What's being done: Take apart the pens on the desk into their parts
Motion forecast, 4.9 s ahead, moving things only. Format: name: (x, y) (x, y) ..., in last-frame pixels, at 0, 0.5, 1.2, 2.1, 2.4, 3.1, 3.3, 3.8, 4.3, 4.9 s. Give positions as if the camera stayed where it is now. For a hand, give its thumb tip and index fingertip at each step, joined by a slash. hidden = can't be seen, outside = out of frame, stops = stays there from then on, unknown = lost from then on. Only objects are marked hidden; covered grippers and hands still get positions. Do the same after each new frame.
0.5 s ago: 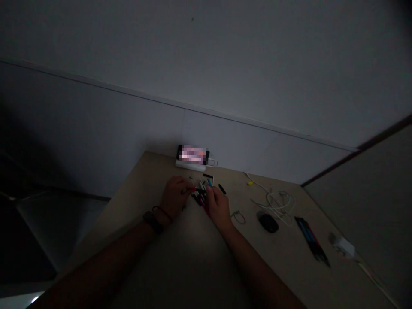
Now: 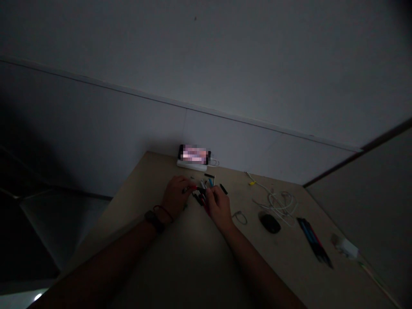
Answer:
red and black pen: (192, 189) (194, 190) (197, 186) (197, 184) (195, 180) (192, 181) (191, 179) (192, 179) (201, 181) (232, 178)
left hand: (194, 189)/(196, 188) (196, 191)/(197, 190) (199, 189)/(199, 188) (197, 187)/(199, 195) (194, 183)/(198, 190) (192, 178)/(196, 187) (193, 179)/(195, 187) (194, 182)/(194, 187) (196, 186)/(198, 189) (197, 188)/(198, 191)
right hand: (207, 189)/(208, 200) (211, 186)/(211, 202) (214, 186)/(208, 202) (205, 191)/(202, 205) (195, 200)/(195, 206) (194, 202)/(194, 203) (197, 199)/(198, 199) (201, 195)/(202, 195) (209, 189)/(210, 187) (235, 181)/(234, 180)

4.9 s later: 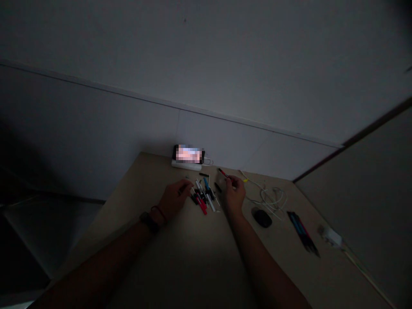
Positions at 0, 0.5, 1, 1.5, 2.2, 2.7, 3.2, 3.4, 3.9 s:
blue pen barrel piece: hidden hidden hidden (174, 189) (174, 189) (172, 185) (171, 185) (169, 184) (163, 173)
left hand: (192, 187)/(193, 190) (190, 186)/(191, 188) (185, 182)/(186, 183) (170, 175)/(171, 176) (175, 175)/(175, 178) (178, 184)/(177, 180) (177, 186)/(175, 185) (176, 182)/(174, 182) (162, 165)/(162, 167)

